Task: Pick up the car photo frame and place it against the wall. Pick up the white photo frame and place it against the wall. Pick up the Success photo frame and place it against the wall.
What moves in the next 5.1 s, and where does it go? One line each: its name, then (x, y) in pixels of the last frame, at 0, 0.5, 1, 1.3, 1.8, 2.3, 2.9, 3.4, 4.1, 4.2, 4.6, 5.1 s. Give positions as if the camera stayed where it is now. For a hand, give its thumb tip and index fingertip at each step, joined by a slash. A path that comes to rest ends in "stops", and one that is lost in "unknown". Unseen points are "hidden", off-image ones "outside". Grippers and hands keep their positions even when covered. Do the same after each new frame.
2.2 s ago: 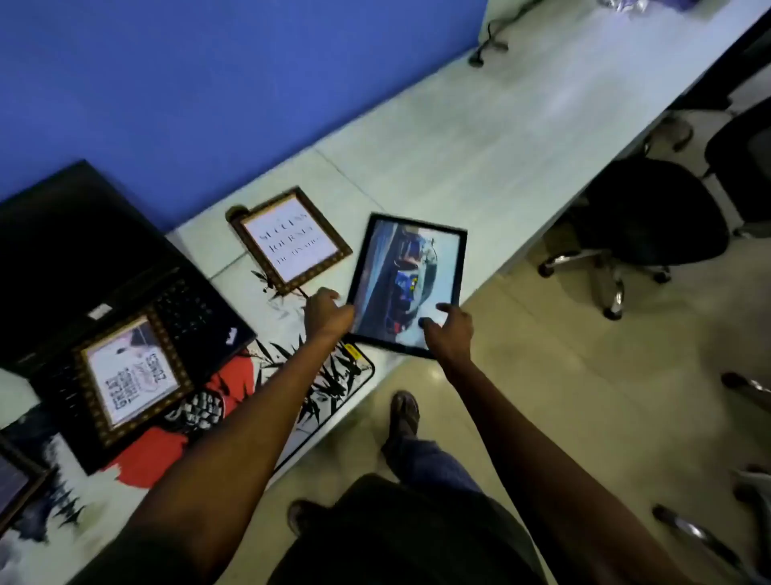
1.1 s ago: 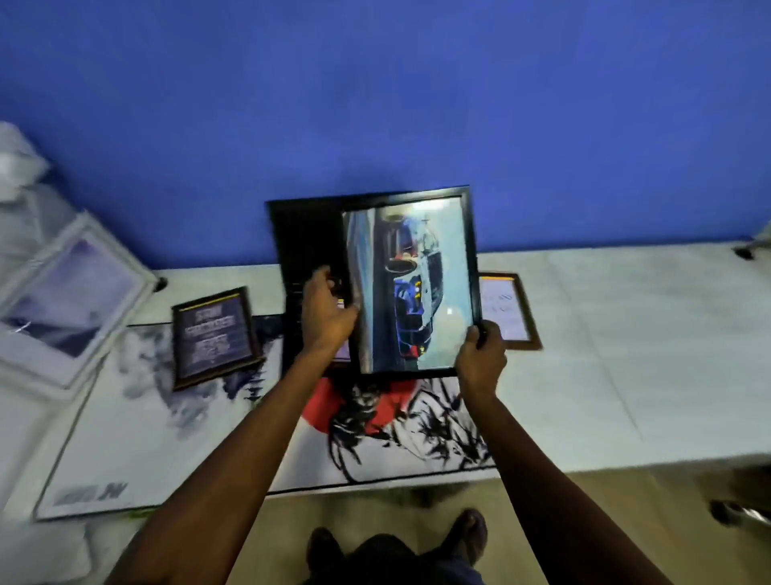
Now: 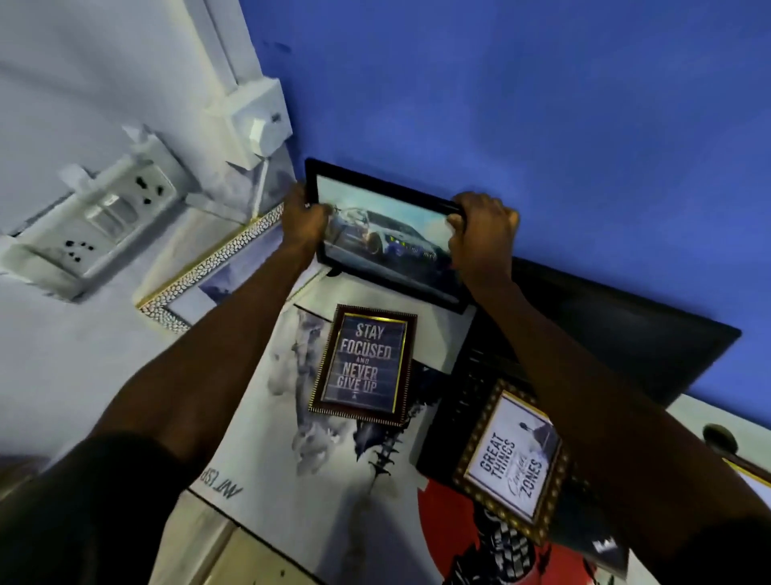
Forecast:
black-framed car photo: (393, 236) (409, 258) (422, 256) stops
white patterned Small Steps photo frame: (229, 275) (229, 275) (229, 275) (229, 275) (256, 275) (262, 294) (671, 360) outside outside outside outside outside
gold Success photo frame: (753, 482) (753, 482) (753, 482) (753, 482) (753, 482) (753, 482) (753, 482) (753, 482) (753, 482) (753, 482) (753, 482) (758, 527)
left hand: (327, 219)/(322, 199) (347, 216)/(355, 213) (365, 224)/(341, 210) (305, 233)/(304, 225) (208, 287)/(205, 269) (185, 313)/(188, 296) (529, 401)/(535, 370) outside outside outside/(764, 404) (761, 485)/(707, 457) (749, 515)/(737, 516)
right hand: (460, 221)/(456, 207) (469, 249)/(471, 229) (471, 249)/(473, 231) (416, 246)/(412, 231) (309, 269)/(301, 268) (348, 335)/(355, 325) (761, 493)/outside outside outside outside outside outside

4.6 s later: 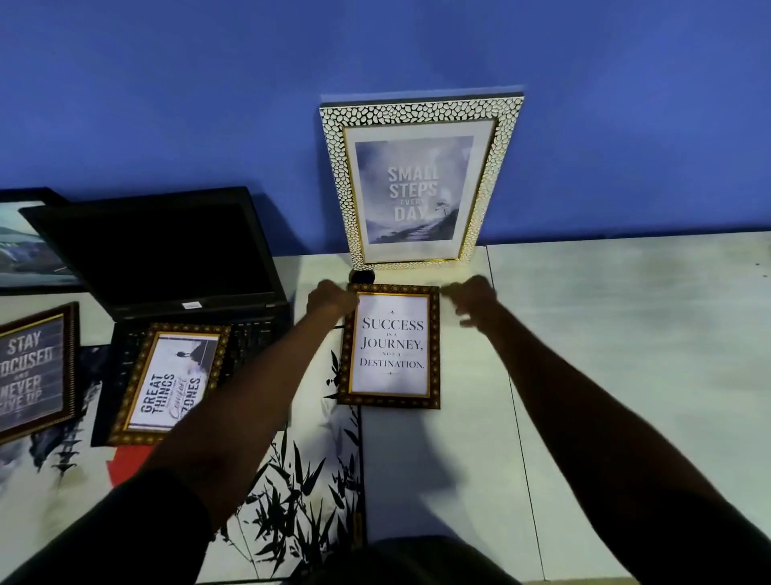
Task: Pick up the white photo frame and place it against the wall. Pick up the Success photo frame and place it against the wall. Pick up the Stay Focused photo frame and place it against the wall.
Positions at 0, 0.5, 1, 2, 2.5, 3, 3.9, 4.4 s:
gold Success photo frame: (390, 345) (377, 332) (140, 334) outside outside stops
dark Stay Focused photo frame: (27, 376) (27, 376) (27, 376) (27, 376) (27, 376) (21, 375) (45, 362) (321, 418)
left hand: (361, 300)/(337, 298) (330, 331)/(336, 335) (35, 374)/(43, 352) outside outside outside outside (271, 382)/(273, 391)
right hand: (442, 289)/(452, 301) (416, 339)/(426, 319) (171, 338)/(173, 310) outside outside outside/(55, 361) (58, 346)/(87, 344) (387, 462)/(342, 431)

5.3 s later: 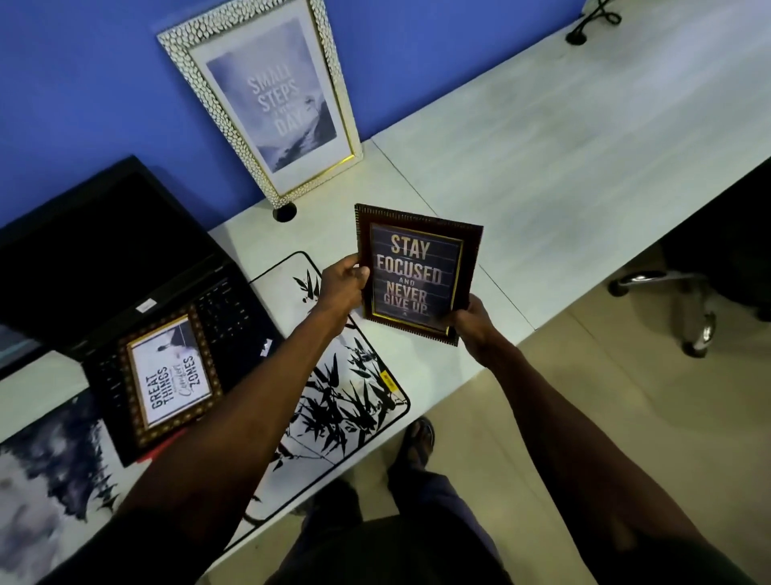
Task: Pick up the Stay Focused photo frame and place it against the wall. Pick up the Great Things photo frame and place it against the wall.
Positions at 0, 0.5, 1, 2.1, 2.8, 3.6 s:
dark Stay Focused photo frame: (413, 274) (420, 288) (417, 286) (417, 286) (417, 286) hidden
gold Great Things photo frame: (170, 372) (170, 372) (170, 372) (129, 390) outside outside
left hand: (364, 271)/(367, 259) (364, 286)/(366, 277) (237, 353)/(233, 348) (94, 440)/(111, 444) outside outside
right hand: (437, 328)/(426, 298) (423, 337)/(442, 321) (298, 361)/(307, 377) (168, 419)/(153, 418) (11, 458)/(7, 475) outside

